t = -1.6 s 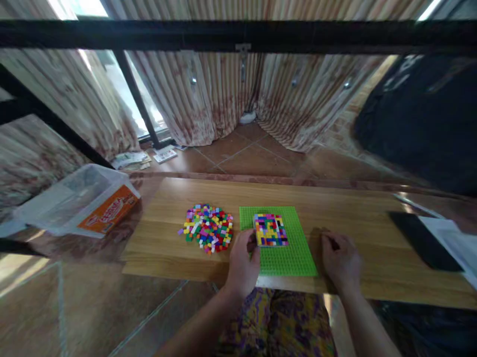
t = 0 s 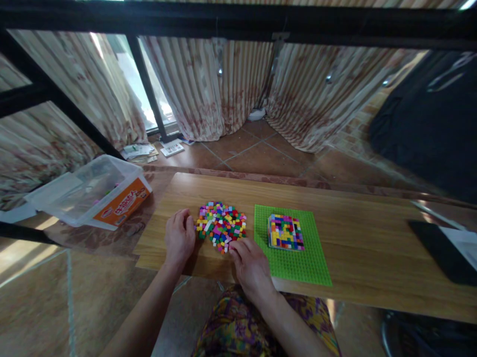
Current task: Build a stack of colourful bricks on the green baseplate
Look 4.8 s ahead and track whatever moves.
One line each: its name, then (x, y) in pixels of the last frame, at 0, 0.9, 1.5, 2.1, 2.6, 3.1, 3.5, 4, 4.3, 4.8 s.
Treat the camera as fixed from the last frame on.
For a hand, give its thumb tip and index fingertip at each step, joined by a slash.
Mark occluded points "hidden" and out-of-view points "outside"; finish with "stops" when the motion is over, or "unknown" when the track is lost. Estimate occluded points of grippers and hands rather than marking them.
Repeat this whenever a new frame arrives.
small red brick: (229, 247) (300, 233) (284, 227) (284, 228) (284, 227) (284, 222) hidden hidden hidden hidden
right hand: (232, 250)/(227, 251) (308, 241)/(300, 237) (289, 231)/(278, 218) (288, 230)/(280, 220) (288, 229)/(278, 210) (287, 221)/(287, 213) (286, 221)/(284, 214) (276, 237)/(268, 230) (240, 255)/(234, 253) (239, 251)/(235, 251)

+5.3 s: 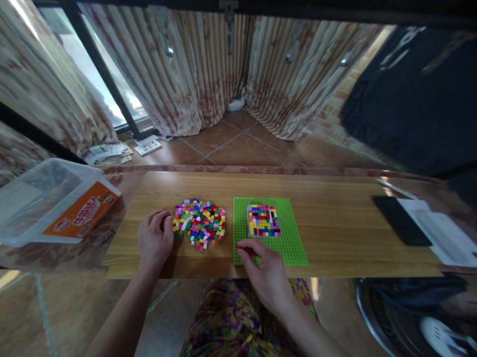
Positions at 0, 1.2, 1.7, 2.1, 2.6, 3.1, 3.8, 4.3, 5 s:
small red brick: (238, 246) (260, 210) hidden hidden hidden (264, 216) (262, 215) (267, 216) (267, 215)
left hand: (170, 217)/(171, 215) (171, 217)/(172, 215) (171, 217)/(171, 215) (171, 218)/(171, 215) (171, 218)/(172, 216) (172, 217)/(171, 215) (261, 218)/(266, 215) stops
right hand: (242, 249)/(236, 249) (271, 219)/(257, 208) (273, 224)/(254, 207) (273, 223)/(251, 211) (270, 220)/(257, 205) (270, 218)/(265, 213) (272, 216)/(266, 211) (277, 219)/(277, 203) (273, 217)/(272, 206)

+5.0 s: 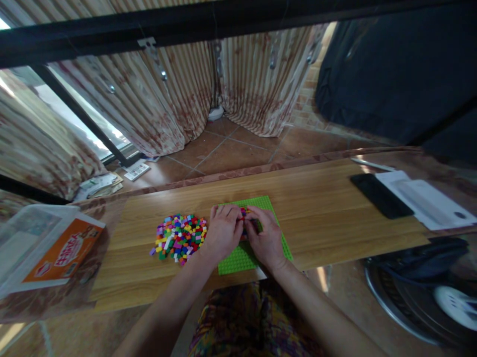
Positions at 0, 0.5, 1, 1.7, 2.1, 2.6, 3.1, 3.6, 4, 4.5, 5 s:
small orange brick: hidden hidden hidden hidden hidden hidden hidden hidden hidden (185, 264) (213, 259)
left hand: (240, 221)/(243, 222) (240, 219)/(242, 218) (239, 218)/(241, 216) (239, 216)/(238, 220) (235, 224)/(241, 216) (240, 235)/(245, 220) (233, 238)/(236, 216) (146, 269)/(142, 252) (155, 259)/(154, 245) (157, 259)/(156, 246) (160, 258)/(156, 245)
right hand: (249, 220)/(245, 209) (247, 221)/(246, 208) (246, 220)/(244, 208) (247, 219)/(245, 207) (252, 219)/(246, 217) (251, 222)/(244, 213) (255, 227)/(246, 214) (224, 271)/(214, 264) (189, 273)/(183, 272) (187, 263)/(186, 266) (215, 261)/(212, 259)

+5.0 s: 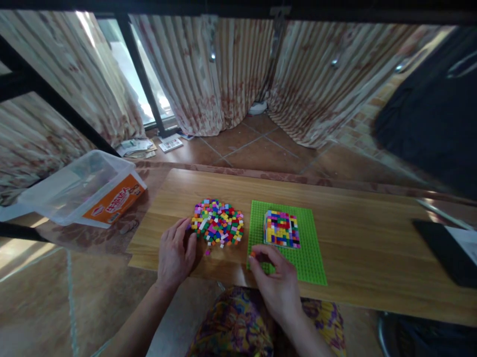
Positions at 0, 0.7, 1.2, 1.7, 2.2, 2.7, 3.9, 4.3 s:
small orange brick: (252, 255) (276, 227) (279, 226) (274, 220) hidden hidden hidden hidden
small yellow brick: hidden hidden hidden hidden hidden hidden (248, 250) (285, 231)
right hand: (254, 257)/(251, 254) (280, 229)/(273, 229) (283, 230)/(279, 226) (279, 219)/(285, 208) (276, 221)/(282, 210) (283, 244)/(276, 238) (253, 254)/(245, 251) (289, 233)/(285, 231)

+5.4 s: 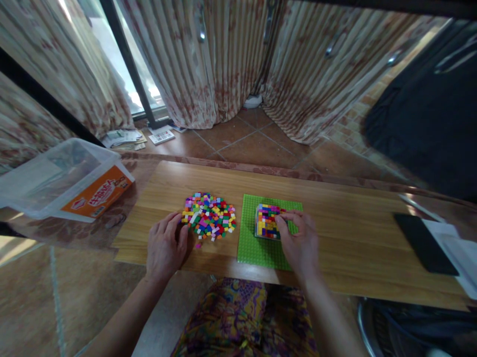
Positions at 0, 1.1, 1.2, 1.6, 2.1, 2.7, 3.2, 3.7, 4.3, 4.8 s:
small red brick: hidden hidden hidden (218, 239) (219, 241) (251, 240) (276, 220) (274, 219) stops
right hand: (279, 218)/(278, 219) (260, 228)/(255, 227) (236, 243)/(227, 243) (223, 241)/(216, 241) (219, 243)/(216, 243) (254, 245)/(249, 244) (280, 223)/(276, 222) (277, 221)/(275, 220) (276, 222)/(274, 222) (276, 223)/(274, 224)

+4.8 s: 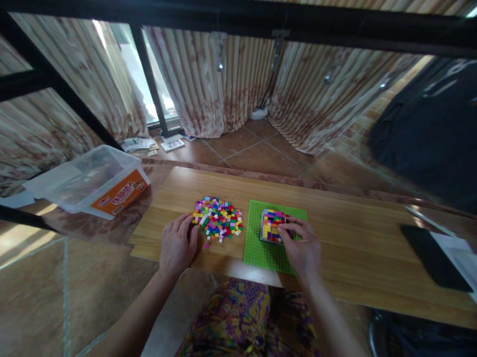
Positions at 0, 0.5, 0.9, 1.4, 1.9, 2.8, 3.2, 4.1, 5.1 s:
small dark brick: hidden hidden hidden (221, 227) (243, 230) (282, 224) (283, 225) (286, 225) hidden
right hand: (282, 227)/(280, 228) (227, 231)/(222, 233) (219, 228)/(218, 229) (219, 230)/(218, 231) (246, 231)/(241, 231) (284, 227)/(282, 226) (284, 226)/(282, 227) (288, 226)/(285, 225) (228, 224)/(221, 222)

